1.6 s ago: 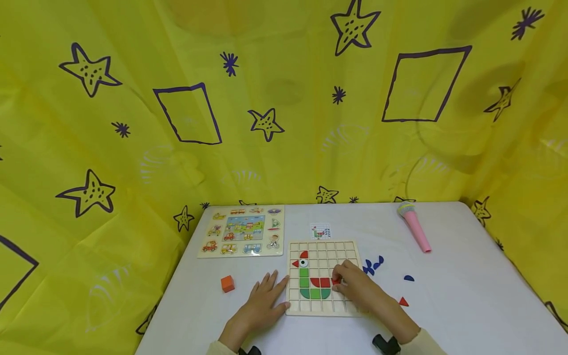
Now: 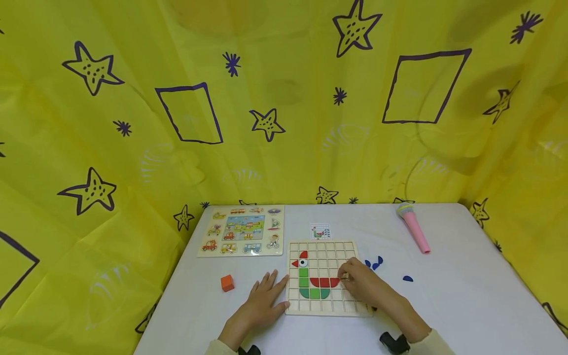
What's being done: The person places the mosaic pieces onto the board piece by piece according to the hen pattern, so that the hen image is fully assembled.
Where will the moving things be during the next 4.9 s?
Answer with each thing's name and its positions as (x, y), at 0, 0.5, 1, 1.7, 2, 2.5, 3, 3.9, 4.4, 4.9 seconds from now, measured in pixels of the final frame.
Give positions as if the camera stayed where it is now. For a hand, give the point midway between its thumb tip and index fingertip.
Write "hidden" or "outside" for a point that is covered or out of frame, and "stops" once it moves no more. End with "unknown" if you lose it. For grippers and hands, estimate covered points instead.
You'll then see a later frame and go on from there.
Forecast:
red triangle mosaic piece: hidden hidden (398, 301) (388, 297) (372, 294) (325, 302) (317, 303) stops
right hand: (345, 283) (393, 292) (401, 302) (390, 301) (374, 297) (329, 305) (320, 305) (316, 309) (316, 304) (355, 269)

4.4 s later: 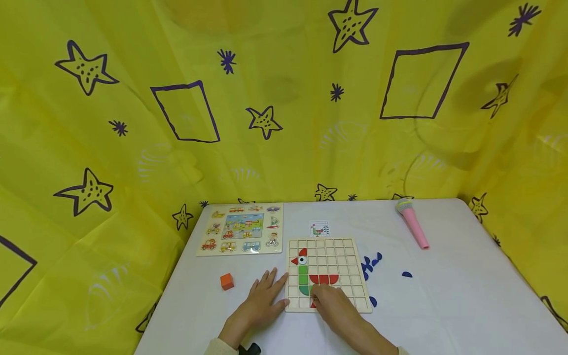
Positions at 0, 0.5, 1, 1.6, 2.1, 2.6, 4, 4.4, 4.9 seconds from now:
blue semicircle mosaic piece: (379, 256) (379, 256) (379, 256) (382, 254) (382, 253) (381, 254) (335, 266) stops
right hand: (315, 301) (354, 266) (385, 256) (388, 255) (387, 256) (386, 257) (337, 271) stops

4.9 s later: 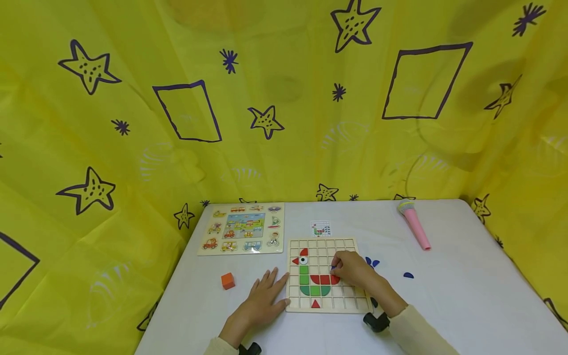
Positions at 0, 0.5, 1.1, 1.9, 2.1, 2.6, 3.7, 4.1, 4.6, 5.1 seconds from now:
right hand: (337, 272) (338, 271) (338, 271) (338, 271) (338, 271) (339, 269) (368, 260) (341, 268) stops

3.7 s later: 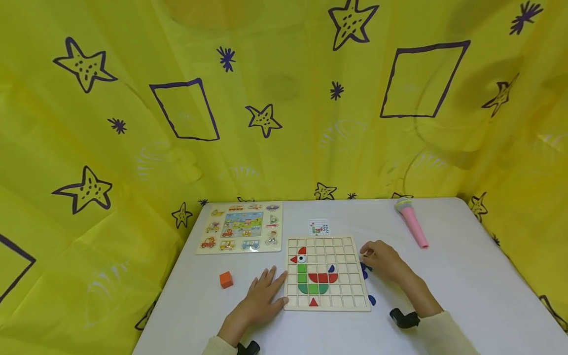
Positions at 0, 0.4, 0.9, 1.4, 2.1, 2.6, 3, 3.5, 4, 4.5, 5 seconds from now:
right hand: (366, 259) (339, 267) (337, 269) (337, 270) (346, 260) (375, 256) (377, 259) (378, 259) (385, 259) stops

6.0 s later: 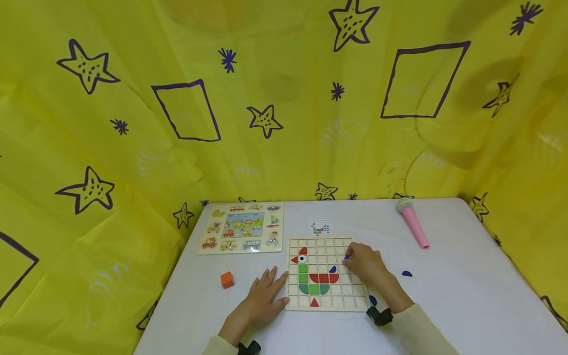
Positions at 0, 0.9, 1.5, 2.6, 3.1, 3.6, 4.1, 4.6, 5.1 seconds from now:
blue semicircle mosaic piece: (406, 273) (406, 273) (406, 273) hidden hidden hidden hidden (403, 268) (397, 266)
right hand: (350, 261) (345, 260) (346, 259) (400, 265) (408, 271) (409, 271) (412, 275) (406, 273) (399, 269)

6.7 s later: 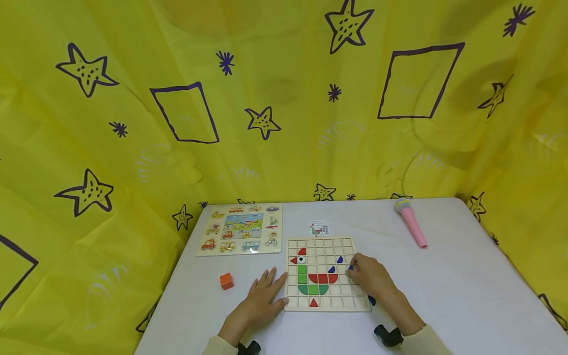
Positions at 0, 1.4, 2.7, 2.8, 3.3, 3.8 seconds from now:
blue semicircle mosaic piece: hidden hidden (364, 256) (365, 256) (374, 259) (376, 258)
right hand: (354, 272) (348, 270) (369, 258) (369, 258) (381, 260) (380, 262)

